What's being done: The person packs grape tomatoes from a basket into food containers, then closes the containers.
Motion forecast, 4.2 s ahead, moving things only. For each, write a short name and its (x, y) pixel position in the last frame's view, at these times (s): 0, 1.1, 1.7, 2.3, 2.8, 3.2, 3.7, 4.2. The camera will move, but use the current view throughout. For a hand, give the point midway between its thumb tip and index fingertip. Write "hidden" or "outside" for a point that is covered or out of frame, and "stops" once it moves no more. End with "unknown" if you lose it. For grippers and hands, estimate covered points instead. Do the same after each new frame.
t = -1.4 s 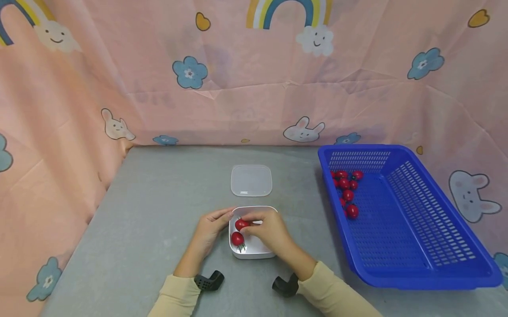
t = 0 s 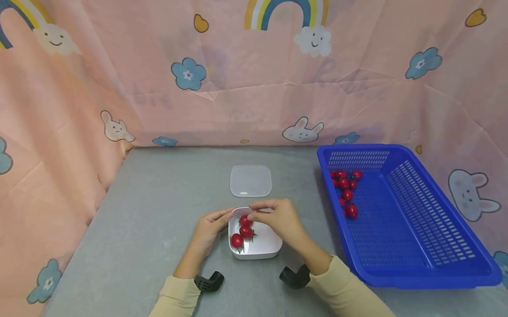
red grape tomato: (357, 175) (357, 175) (357, 175) (357, 175) (357, 175) (358, 175) (359, 164) (349, 148)
right hand: (256, 211) (316, 165) (354, 152) (371, 165) (368, 169) (365, 173) (361, 158) (354, 142)

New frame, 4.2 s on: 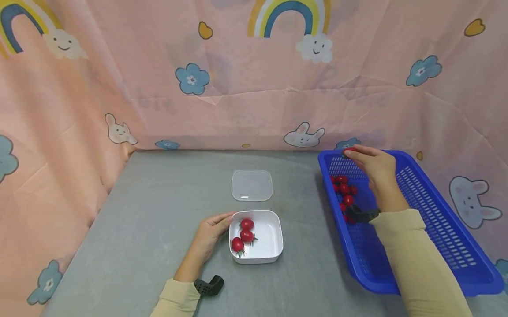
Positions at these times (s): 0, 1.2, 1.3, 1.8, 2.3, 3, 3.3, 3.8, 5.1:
red grape tomato: (349, 152) (297, 176) (294, 179) (278, 191) (258, 207) (243, 225) (241, 225) (240, 226) (237, 229)
right hand: (355, 147) (303, 171) (300, 173) (284, 187) (264, 202) (248, 222) (246, 223) (246, 221) (317, 163)

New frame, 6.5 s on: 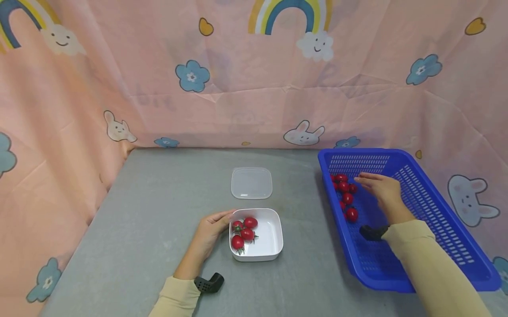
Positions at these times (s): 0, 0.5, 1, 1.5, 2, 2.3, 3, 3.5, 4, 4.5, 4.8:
red grape tomato: (353, 188) (353, 188) (353, 188) (350, 169) (335, 162) (323, 164) (287, 179) (268, 194) (257, 211) (251, 220) (247, 223)
right hand: (365, 176) (360, 183) (356, 184) (356, 165) (343, 158) (330, 160) (295, 175) (277, 189) (264, 206) (256, 217) (253, 220)

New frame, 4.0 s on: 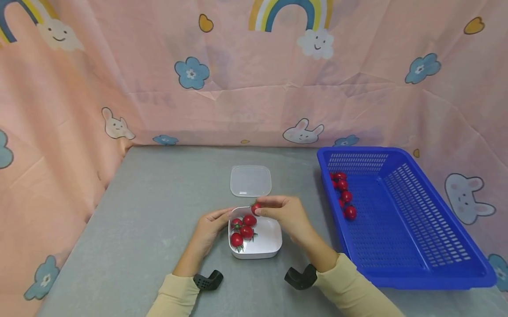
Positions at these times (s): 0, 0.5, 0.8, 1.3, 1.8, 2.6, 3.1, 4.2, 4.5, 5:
red grape tomato: (256, 209) (250, 218) (247, 221) stops
right hand: (264, 204) (255, 215) (253, 218) (250, 218) (261, 203) (314, 161) (346, 152) unknown

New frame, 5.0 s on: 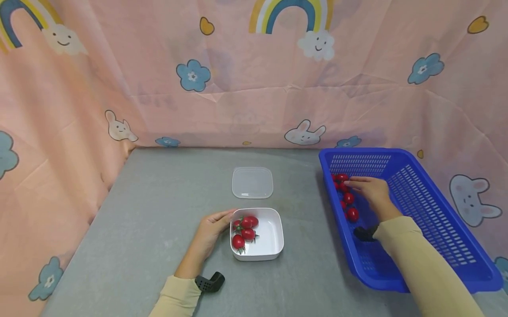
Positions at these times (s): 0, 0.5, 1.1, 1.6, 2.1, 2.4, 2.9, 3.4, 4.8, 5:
red grape tomato: (344, 187) (345, 185) (347, 171) (347, 159) (327, 160) (315, 167) (289, 180) (279, 186) (249, 231) (249, 233)
right hand: (354, 180) (350, 183) (353, 166) (353, 152) (335, 155) (323, 161) (297, 174) (288, 182) (256, 228) (255, 231)

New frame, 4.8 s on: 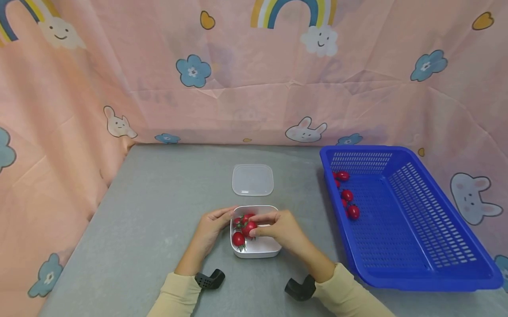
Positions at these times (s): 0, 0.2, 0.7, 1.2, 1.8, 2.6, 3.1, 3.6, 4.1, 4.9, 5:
red grape tomato: (250, 229) (250, 231) (249, 235) (249, 235) (250, 237) (253, 244) stops
right hand: (257, 226) (256, 229) (255, 233) (255, 234) (255, 236) (255, 237) (273, 208) (312, 169) (347, 155) (358, 165) (357, 166)

